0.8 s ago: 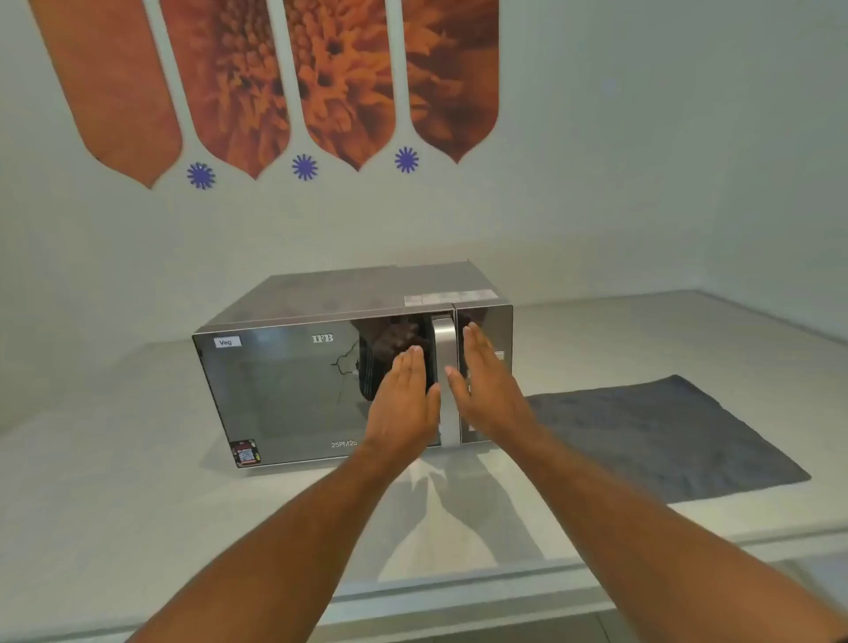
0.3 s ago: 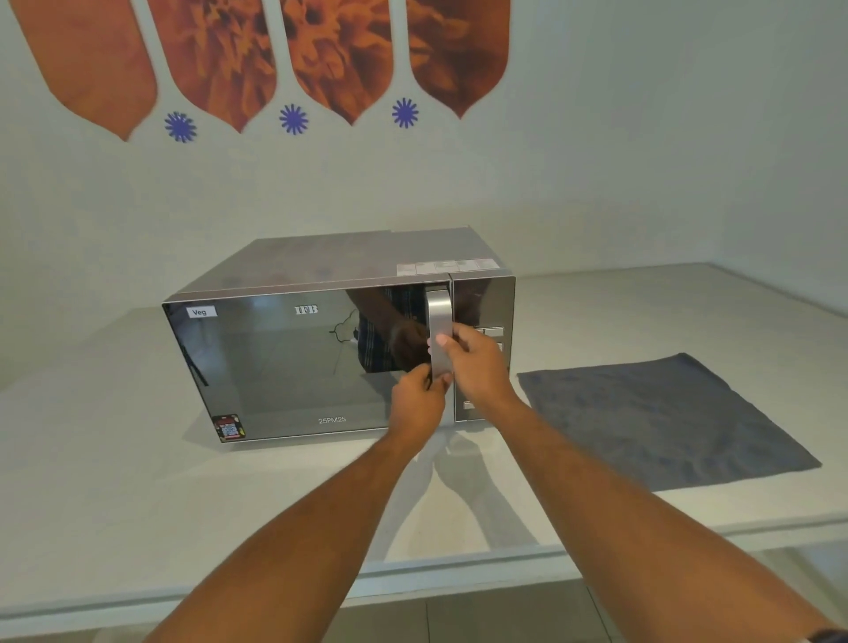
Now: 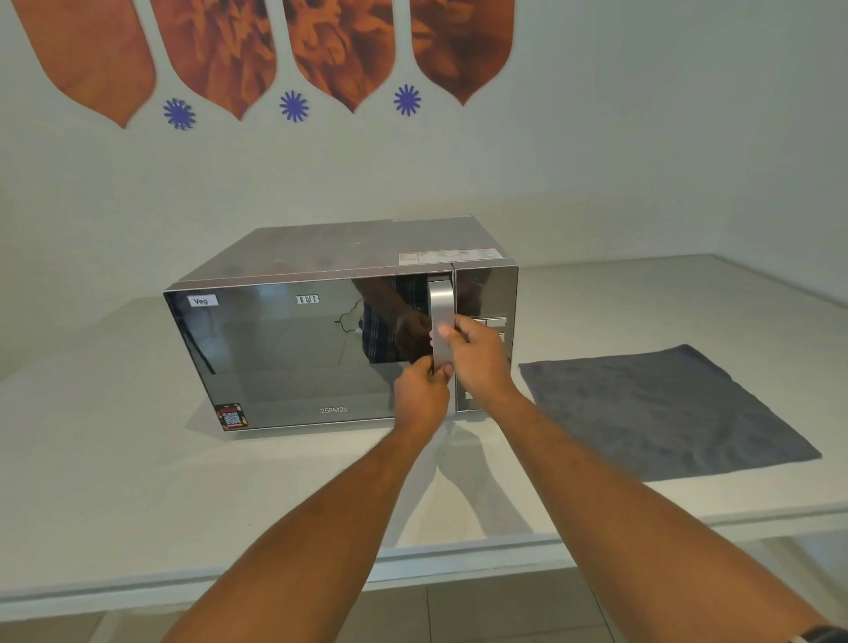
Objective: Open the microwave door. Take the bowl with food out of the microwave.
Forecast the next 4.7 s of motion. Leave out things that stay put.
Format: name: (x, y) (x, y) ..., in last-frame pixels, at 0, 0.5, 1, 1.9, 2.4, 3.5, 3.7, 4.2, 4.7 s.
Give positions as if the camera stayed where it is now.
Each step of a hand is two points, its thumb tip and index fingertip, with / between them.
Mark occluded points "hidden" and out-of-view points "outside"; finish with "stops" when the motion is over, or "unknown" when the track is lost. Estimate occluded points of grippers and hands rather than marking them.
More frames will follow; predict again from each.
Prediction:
mirrored microwave door: (315, 350) (309, 373) (273, 407) (183, 439) (117, 447) stops
glass bowl with food: hidden hidden hidden (339, 337) (339, 337) (348, 336) (347, 337) (353, 353) (456, 422)
left hand: (447, 363)/(447, 368) (453, 408)/(431, 390) (480, 478)/(441, 415) (315, 449)/(219, 421) (324, 383)/(307, 358) (316, 331)/(325, 338) (316, 333)/(330, 338) (325, 358)/(326, 340) (429, 432)/(437, 400)
right hand: (445, 324)/(440, 328) (472, 332)/(468, 320) (424, 378)/(413, 373) (376, 378)/(363, 381) (378, 349)/(373, 344) (364, 321)/(363, 323) (365, 322)/(362, 323) (381, 336)/(371, 338) (490, 408)/(474, 399)

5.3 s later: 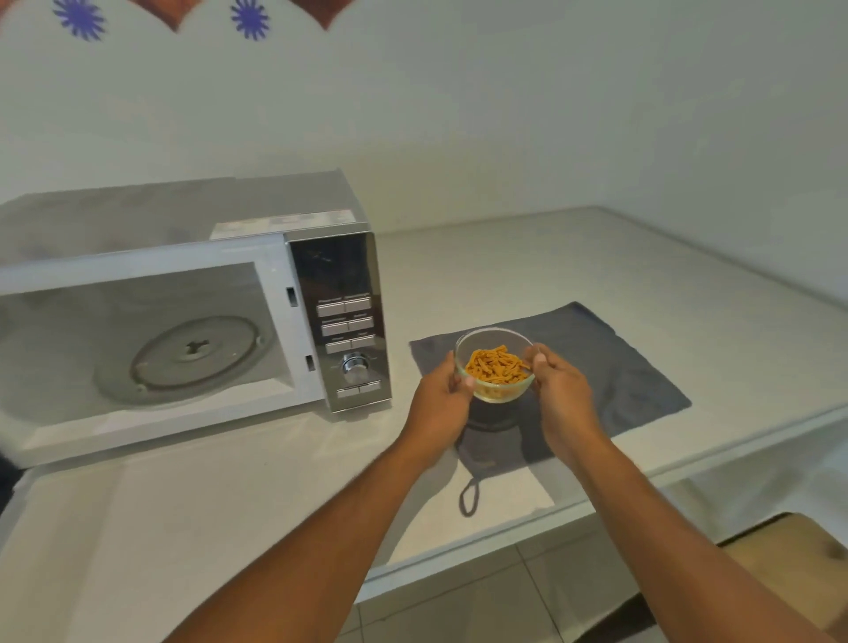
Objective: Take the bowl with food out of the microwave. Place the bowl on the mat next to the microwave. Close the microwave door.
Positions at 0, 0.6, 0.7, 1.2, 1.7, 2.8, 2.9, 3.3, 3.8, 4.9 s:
mirrored microwave door: (7, 480) (7, 480) (7, 480) (7, 480) (7, 480) outside outside outside (15, 433) (80, 381)
left hand: (472, 378)/(479, 355) (489, 367)/(496, 354) (490, 364)/(495, 353) (407, 396)/(400, 375) (18, 600)/outside outside outside outside (236, 418)/(241, 392) (273, 344)/(274, 334)
right hand: (536, 359)/(520, 355) (548, 354)/(527, 354) (547, 352)/(531, 354) (500, 378)/(484, 383) (107, 545)/(100, 519) outside outside (128, 445)/(76, 398) (271, 356)/(268, 331) (286, 306)/(292, 288)

